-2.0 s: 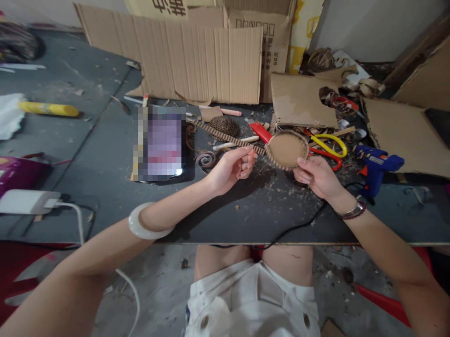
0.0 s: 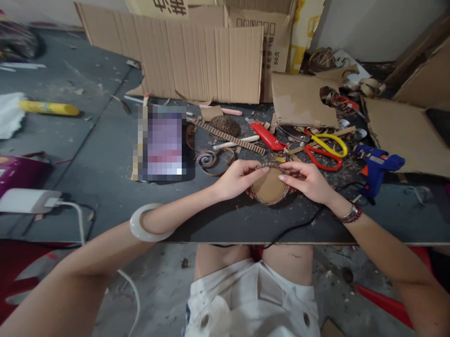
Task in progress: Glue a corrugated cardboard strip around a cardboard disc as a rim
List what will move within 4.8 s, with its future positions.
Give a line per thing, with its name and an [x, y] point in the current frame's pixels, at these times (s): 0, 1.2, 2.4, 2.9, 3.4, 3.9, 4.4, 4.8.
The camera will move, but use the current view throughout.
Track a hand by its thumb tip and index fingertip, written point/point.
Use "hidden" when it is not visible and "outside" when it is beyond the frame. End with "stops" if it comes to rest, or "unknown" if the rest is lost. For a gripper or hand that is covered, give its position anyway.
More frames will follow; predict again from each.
cardboard disc with corrugated rim: [270, 185] [280, 185] [277, 179] [278, 184] [278, 184] [279, 186] [278, 180] [277, 175]
left hand: [270, 170]/[264, 181] [276, 183]/[270, 186] [272, 178]/[267, 181] [274, 184]/[268, 186] [273, 184]/[268, 185] [274, 187]/[268, 188] [274, 180]/[267, 183] [272, 178]/[264, 181]
right hand: [278, 179]/[276, 171] [283, 171]/[276, 170] [283, 169]/[279, 167] [284, 170]/[283, 172] [284, 170]/[283, 173] [284, 171]/[282, 173] [288, 171]/[284, 169] [288, 167]/[286, 166]

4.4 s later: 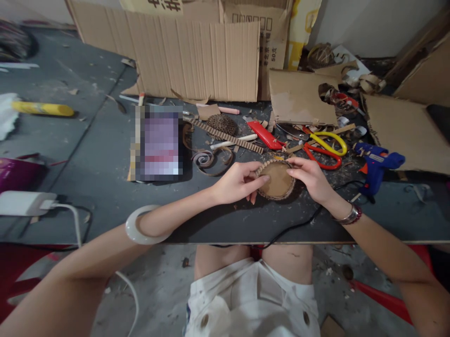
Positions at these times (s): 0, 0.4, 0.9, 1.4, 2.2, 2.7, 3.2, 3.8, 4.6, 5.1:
cardboard disc with corrugated rim: [276, 180] [275, 174] [275, 174] [275, 167] [274, 162] [280, 171] [277, 172] [278, 172] [275, 161] [284, 173]
left hand: [272, 179]/[265, 182] [270, 177]/[262, 180] [269, 178]/[260, 181] [274, 178]/[266, 176] [270, 165]/[262, 178] [278, 188]/[273, 191] [274, 171]/[259, 182] [276, 176]/[263, 185] [271, 165]/[259, 177] [277, 182]/[271, 189]
right hand: [286, 170]/[282, 168] [286, 166]/[285, 165] [286, 166]/[284, 164] [286, 165]/[283, 162] [288, 162]/[288, 155] [289, 160]/[287, 158] [288, 163]/[281, 156] [289, 161]/[281, 155] [286, 163]/[280, 157] [292, 159]/[287, 157]

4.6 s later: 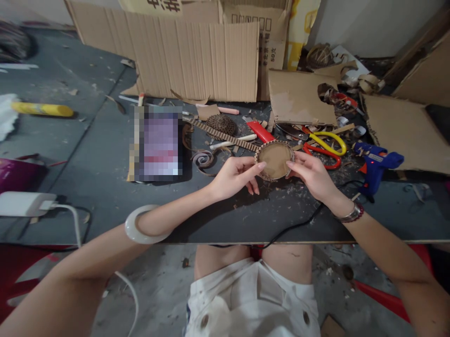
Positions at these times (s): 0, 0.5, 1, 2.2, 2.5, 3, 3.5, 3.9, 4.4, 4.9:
cardboard disc with corrugated rim: [274, 161] [284, 172] [275, 172] [259, 183] [258, 182] [258, 182] [270, 191] [270, 188] [285, 177] [281, 181]
dark corrugated cardboard dome: [221, 127] [221, 127] [221, 127] [222, 124] [253, 137] [266, 185] [266, 183] [264, 173] [250, 176] [255, 161]
left hand: [270, 165]/[259, 177] [276, 181]/[271, 189] [266, 163]/[260, 174] [234, 132]/[228, 113] [260, 160]/[261, 117] [262, 200]/[273, 169] [265, 202]/[272, 166] [261, 189]/[267, 156] [250, 191]/[259, 161] [253, 179]/[259, 147]
right hand: [285, 163]/[280, 157] [291, 159]/[286, 157] [289, 161]/[284, 163] [276, 180]/[275, 170] [284, 172]/[278, 169] [284, 173]/[277, 171] [280, 196]/[269, 164] [272, 205]/[272, 155] [279, 198]/[284, 154] [277, 200]/[279, 162]

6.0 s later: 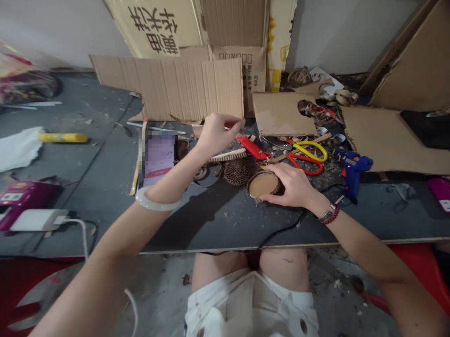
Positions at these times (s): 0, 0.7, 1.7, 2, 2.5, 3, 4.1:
short cardboard strip: hidden [259, 162] [260, 177] [260, 179] [261, 180] [262, 182] [263, 186]
right hand: [261, 199]/[263, 170] [275, 180]/[269, 160] [267, 183]/[259, 178] [265, 184]/[259, 180] [265, 184]/[261, 181] [266, 183]/[264, 182] [263, 191]/[271, 190]

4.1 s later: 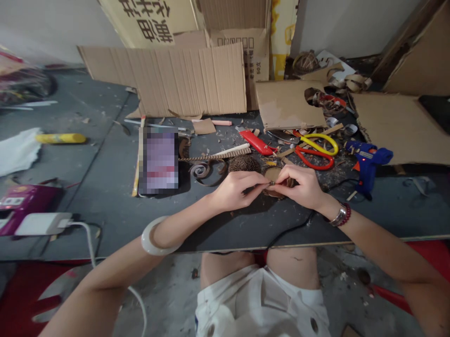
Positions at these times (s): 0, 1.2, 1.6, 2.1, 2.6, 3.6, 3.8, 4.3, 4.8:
short cardboard strip: [271, 183] [275, 191] [271, 185] [270, 179] [270, 180] [280, 189] [279, 188] [276, 184] [282, 188]
left hand: [265, 187]/[270, 186] [275, 194]/[275, 193] [271, 187]/[263, 177] [269, 180]/[267, 175] [268, 179]/[268, 175] [275, 194]/[273, 182] [273, 191]/[270, 178] [269, 178]/[269, 174] [273, 189]/[272, 181]
right hand: [270, 189]/[279, 187] [270, 195]/[282, 196] [272, 188]/[262, 180] [274, 184]/[267, 182] [275, 182]/[268, 180] [270, 193]/[277, 190] [269, 194]/[265, 185] [269, 192]/[270, 186] [269, 193]/[284, 188]

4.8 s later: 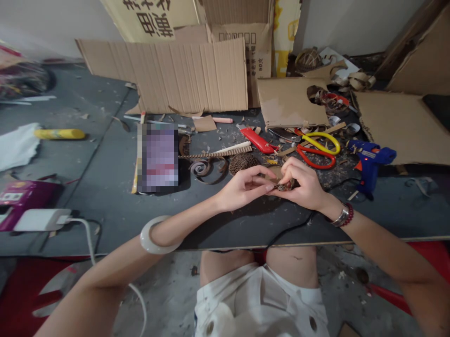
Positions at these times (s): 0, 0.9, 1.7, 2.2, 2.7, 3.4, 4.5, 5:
short cardboard strip: [283, 186] [277, 185] [282, 192] [279, 189] [282, 185] [281, 186] [267, 171] [261, 161]
blue hot glue gun: [371, 160] [371, 160] [371, 160] [371, 160] [371, 160] [371, 160] [415, 154] [333, 120]
left hand: [274, 188]/[273, 179] [271, 178]/[269, 173] [278, 197]/[278, 188] [277, 194]/[270, 183] [277, 198]/[279, 183] [277, 190]/[275, 182] [269, 179]/[268, 169] [262, 167]/[259, 157]
right hand: [270, 192]/[285, 187] [270, 194]/[268, 185] [268, 200]/[282, 193] [267, 197]/[269, 189] [271, 192]/[274, 186] [270, 193]/[269, 183] [388, 166]/[404, 158] [323, 135]/[332, 125]

